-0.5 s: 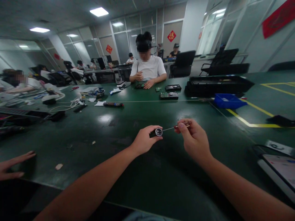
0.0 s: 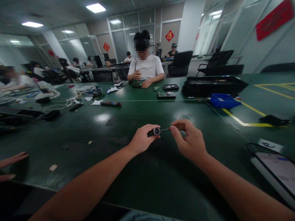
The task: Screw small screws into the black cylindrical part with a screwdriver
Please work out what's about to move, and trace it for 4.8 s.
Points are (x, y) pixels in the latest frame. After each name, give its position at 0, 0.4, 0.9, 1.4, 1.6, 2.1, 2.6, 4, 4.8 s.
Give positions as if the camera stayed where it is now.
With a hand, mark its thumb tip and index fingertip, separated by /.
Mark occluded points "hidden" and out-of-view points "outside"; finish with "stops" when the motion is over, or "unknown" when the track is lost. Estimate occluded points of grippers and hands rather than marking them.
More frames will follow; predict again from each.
small red-handled screwdriver: (173, 128) (173, 127) (175, 126) (172, 125) (172, 126) (175, 124) (178, 124) stops
black cylindrical housing with silver rim: (155, 132) (155, 131) (154, 130) (155, 130) (155, 131) (155, 128) (155, 132) (159, 133) (139, 124)
left hand: (160, 136)/(162, 127) (160, 136)/(162, 127) (158, 134)/(161, 125) (159, 135)/(161, 126) (159, 136)/(161, 126) (159, 133)/(162, 124) (158, 137)/(162, 127) (163, 136)/(162, 134) (141, 119)/(143, 120)
right hand: (171, 127)/(172, 126) (175, 124)/(173, 123) (182, 118)/(179, 121) (175, 121)/(174, 124) (174, 123)/(172, 125) (181, 117)/(177, 121) (184, 117)/(180, 120) (189, 116)/(183, 120) (187, 116)/(182, 120)

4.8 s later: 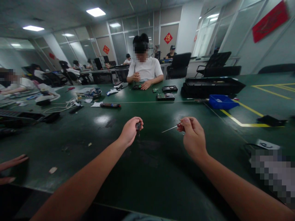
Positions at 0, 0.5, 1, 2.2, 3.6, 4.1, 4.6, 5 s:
small red-handled screwdriver: (177, 125) (177, 125) (177, 129) (170, 130) (172, 127) (171, 128) (172, 127) (174, 126)
black cylindrical housing with silver rim: (138, 126) (147, 128) (149, 129) (153, 132) (153, 132) (154, 134) (151, 128) (149, 131)
small round connector insert: hidden hidden (149, 129) (154, 132) (155, 132) (157, 133) (158, 140) (158, 140)
left hand: (140, 120)/(142, 121) (147, 128)/(152, 123) (154, 135)/(154, 126) (157, 138)/(159, 127) (157, 137)/(160, 128) (157, 138)/(161, 129) (154, 133)/(156, 123) (157, 132)/(155, 130)
right hand: (185, 118)/(180, 121) (185, 118)/(180, 121) (182, 117)/(179, 125) (170, 130)/(169, 128) (178, 123)/(175, 124) (172, 126)/(171, 126) (174, 124)/(173, 125) (177, 122)/(175, 123)

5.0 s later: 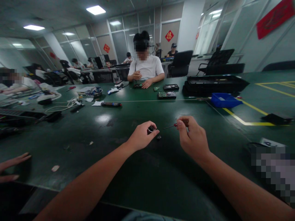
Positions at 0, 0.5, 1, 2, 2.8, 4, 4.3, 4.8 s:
small red-handled screwdriver: (176, 125) (175, 125) (175, 125) (175, 125) (172, 128) stops
black cylindrical housing with silver rim: (150, 130) (144, 127) (139, 124) (143, 127) (152, 130) (154, 132) stops
small round connector insert: (159, 138) hidden hidden (144, 127) (153, 130) (155, 131) stops
left hand: (159, 131)/(157, 129) (161, 138)/(161, 137) (141, 118)/(144, 117) (144, 125)/(150, 123) (157, 136)/(160, 127) (160, 137)/(162, 129) stops
right hand: (179, 121)/(177, 122) (178, 122)/(176, 122) (178, 121)/(177, 122) (178, 122)/(177, 122) (176, 127)/(174, 124) (170, 130)/(168, 126) (171, 129)/(169, 124) (174, 127)/(172, 121)

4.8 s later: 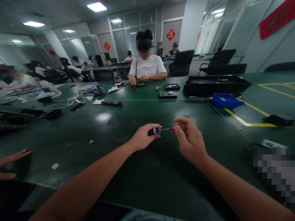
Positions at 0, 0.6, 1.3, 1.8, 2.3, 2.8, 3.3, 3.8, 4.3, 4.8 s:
right hand: (176, 126)/(174, 121) (175, 125)/(172, 124) (180, 119)/(175, 123) (176, 122)/(174, 124) (173, 125)/(171, 127) (173, 125)/(170, 123) (175, 124)/(173, 123) (175, 124)/(172, 122) (181, 118)/(178, 121) (176, 120)/(173, 122)

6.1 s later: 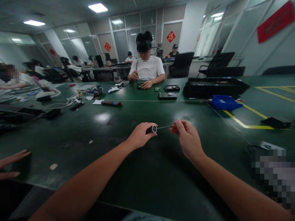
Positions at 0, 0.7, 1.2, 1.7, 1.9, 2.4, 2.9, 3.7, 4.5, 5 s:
small red-handled screwdriver: (171, 126) (171, 127) (170, 129) (174, 126) (178, 127) hidden hidden hidden (164, 127) (166, 126)
black cylindrical housing with silver rim: (153, 129) (153, 130) (152, 132) (151, 127) (148, 124) (147, 123) (147, 124) (148, 124) (149, 129) (150, 129)
left hand: (156, 134)/(158, 126) (156, 135)/(158, 127) (156, 137)/(159, 128) (155, 132)/(156, 124) (154, 127)/(154, 122) (151, 126)/(152, 120) (152, 127)/(152, 121) (153, 128)/(153, 122) (157, 133)/(159, 125) (157, 134)/(159, 125)
right hand: (177, 120)/(174, 123) (174, 125)/(173, 125) (172, 126)/(170, 126) (176, 122)/(175, 124) (179, 120)/(177, 121) (160, 128)/(160, 129) (159, 132)/(158, 133) (162, 138)/(160, 138) (155, 128)/(153, 126) (157, 126)/(153, 126)

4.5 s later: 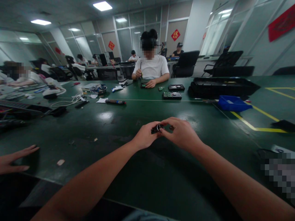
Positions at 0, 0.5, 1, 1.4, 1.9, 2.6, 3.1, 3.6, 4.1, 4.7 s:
small red-handled screwdriver: (171, 128) (174, 127) (171, 127) (175, 124) (181, 119) (174, 125) (176, 128) (178, 123) (176, 124) (175, 125)
right hand: (162, 128)/(160, 126) (165, 126)/(160, 126) (162, 128)/(163, 128) (163, 128)/(164, 126) (182, 112)/(178, 112) (176, 124)/(177, 123) (176, 127)/(174, 127) (185, 116)/(180, 120) (181, 119)/(178, 121) (178, 121)/(176, 123)

